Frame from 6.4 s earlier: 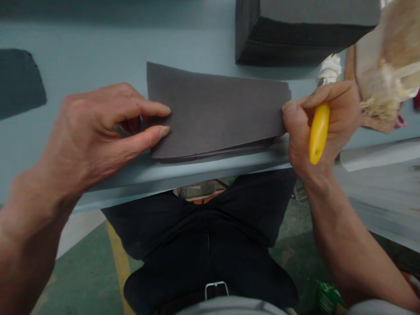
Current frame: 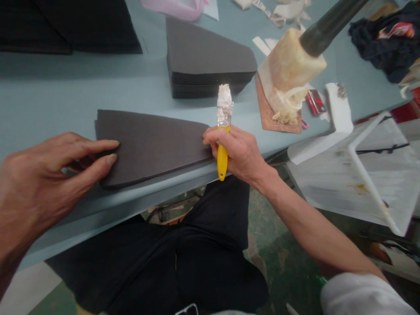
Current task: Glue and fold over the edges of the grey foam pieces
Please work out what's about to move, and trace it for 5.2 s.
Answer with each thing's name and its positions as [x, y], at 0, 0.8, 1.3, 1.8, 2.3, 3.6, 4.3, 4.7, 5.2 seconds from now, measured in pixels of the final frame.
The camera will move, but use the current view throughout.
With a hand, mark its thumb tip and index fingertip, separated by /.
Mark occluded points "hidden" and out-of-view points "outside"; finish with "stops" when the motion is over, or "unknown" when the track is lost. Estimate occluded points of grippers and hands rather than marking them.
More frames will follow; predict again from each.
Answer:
yellow-handled glue brush: [224, 132] [223, 142] [228, 149] [220, 149] [215, 144] [192, 152] [189, 150] [182, 143] [189, 143]
grey foam piece: [154, 147] [159, 151] [162, 153] [154, 153] [155, 148] [162, 150] [160, 149] [158, 151] [155, 148]
left hand: [115, 160]/[117, 147] [109, 159]/[119, 149] [105, 162]/[118, 148] [106, 162]/[116, 149] [129, 148]/[124, 137] [164, 159]/[168, 133] [172, 163]/[170, 130] [173, 164]/[170, 130] [170, 169]/[147, 124]
right hand: [216, 141]/[205, 144] [198, 152]/[201, 149] [205, 158]/[205, 155] [200, 152]/[200, 151] [195, 149]/[198, 148] [179, 152]/[172, 147] [174, 156]/[171, 144] [166, 161]/[163, 144] [168, 166]/[170, 143]

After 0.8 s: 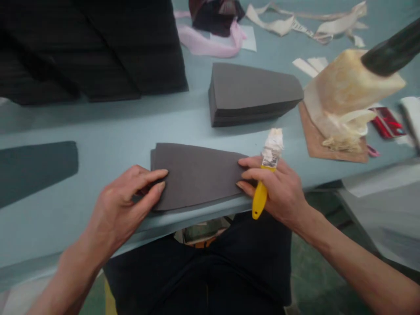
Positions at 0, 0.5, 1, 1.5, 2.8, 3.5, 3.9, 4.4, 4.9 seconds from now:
yellow-handled glue brush: [266, 173] [270, 179] [261, 180] [257, 175] [231, 181] [226, 177] [221, 169] [228, 171] [246, 166]
left hand: [160, 183]/[167, 173] [156, 186]/[167, 173] [157, 185]/[166, 174] [179, 177]/[172, 164] [203, 185]/[208, 159] [210, 189]/[209, 155] [210, 190]/[209, 156] [207, 194]/[189, 149] [188, 184]/[173, 144]
right hand: [237, 181]/[241, 179] [241, 184]/[243, 182] [238, 179]/[239, 179] [235, 178]/[238, 177] [218, 179]/[212, 174] [212, 182]/[210, 170] [205, 186]/[203, 170] [206, 192]/[210, 169] [219, 178]/[228, 158]

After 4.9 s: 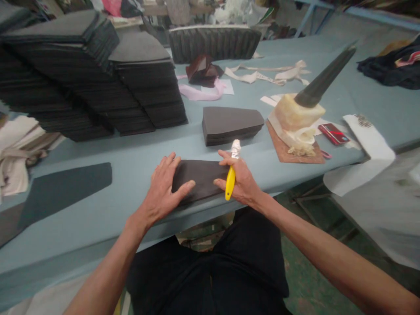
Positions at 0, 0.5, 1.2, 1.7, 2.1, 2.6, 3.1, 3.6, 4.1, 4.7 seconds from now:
yellow-handled glue brush: [232, 171] [242, 173] [234, 173] [232, 173] [233, 173] [234, 173] [240, 174] [226, 190] [146, 208] [158, 215]
grey foam piece: [199, 179] [194, 181] [175, 184] [186, 183] [192, 183] [194, 182] [187, 183] stops
dark green leather piece: [68, 188] [68, 188] [68, 188] [68, 188] [68, 188] [68, 188] [68, 192] [99, 206] [109, 212] [134, 210]
left hand: [193, 184]/[181, 160] [132, 183]/[153, 164] [140, 186]/[157, 165] [145, 181]/[160, 163] [141, 176]/[161, 162] [126, 192]/[120, 182] [106, 187]/[97, 181] [114, 208]/[125, 205] [144, 225]/[147, 217] [107, 215]/[106, 218]
right hand: [214, 181]/[219, 166] [223, 173]/[235, 164] [214, 175]/[228, 164] [214, 174]/[225, 162] [214, 174]/[224, 161] [213, 177]/[226, 165] [217, 174]/[234, 166] [199, 191]/[212, 186] [136, 207]/[136, 206] [147, 215]/[141, 224]

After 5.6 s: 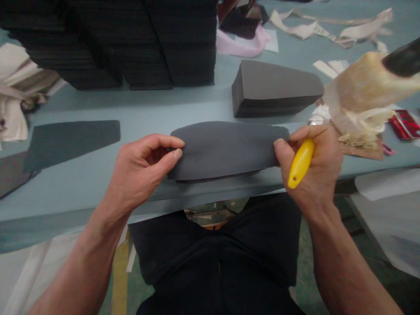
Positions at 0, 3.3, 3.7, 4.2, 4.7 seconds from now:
yellow-handled glue brush: [308, 147] [293, 151] [293, 152] [293, 156] [312, 161]
dark green leather piece: [226, 150] [217, 155] [222, 154] [210, 156] [210, 156]
left hand: [182, 153]/[184, 147] [185, 157]/[184, 151] [184, 158]/[185, 153] [164, 140]/[160, 143] [166, 131]/[168, 119]
right hand: [275, 142]/[290, 143] [264, 150]/[277, 150] [264, 152]/[278, 150] [268, 150]/[278, 152] [289, 152]/[297, 152]

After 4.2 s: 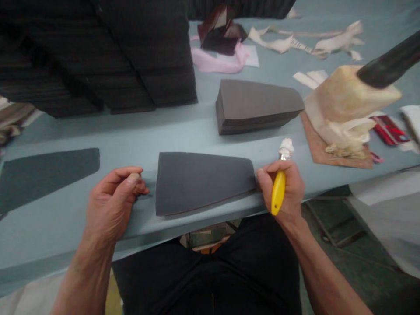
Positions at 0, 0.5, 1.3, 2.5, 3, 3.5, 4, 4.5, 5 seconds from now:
yellow-handled glue brush: [282, 176] [301, 184] [370, 85] [317, 61] [361, 58] [419, 30] [324, 66] [406, 21] [290, 24]
left hand: [143, 171]/[142, 171] [143, 164]/[145, 149] [249, 87]/[258, 92] [243, 81]/[255, 88] [249, 76]/[253, 87] [247, 77]/[253, 88] [250, 83]/[254, 90] [261, 84]/[259, 96] [256, 95]/[255, 110]
right hand: [256, 169]/[267, 171] [277, 173]/[284, 176] [356, 66]/[321, 95] [280, 72]/[280, 92] [323, 69]/[328, 83] [357, 52]/[365, 68] [291, 71]/[292, 91] [357, 27]/[355, 55] [274, 22]/[268, 39]

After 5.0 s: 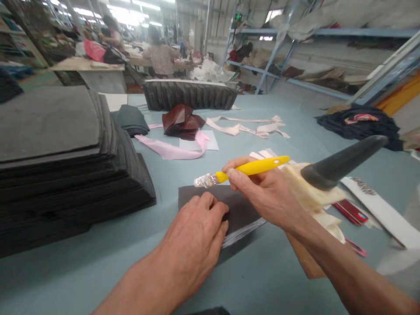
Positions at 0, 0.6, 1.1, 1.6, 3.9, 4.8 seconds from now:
yellow-handled glue brush: [241, 171] [208, 172] [231, 170] [262, 169] [278, 158] [264, 162]
left hand: [224, 221]/[227, 231] [225, 224]/[230, 220] [225, 224]/[227, 230] [229, 223]/[229, 216] stops
right hand: [225, 170]/[223, 176] [192, 175]/[196, 182] [212, 174]/[219, 181] [247, 173]/[247, 179] [257, 164]/[267, 175] [244, 168]/[254, 178]

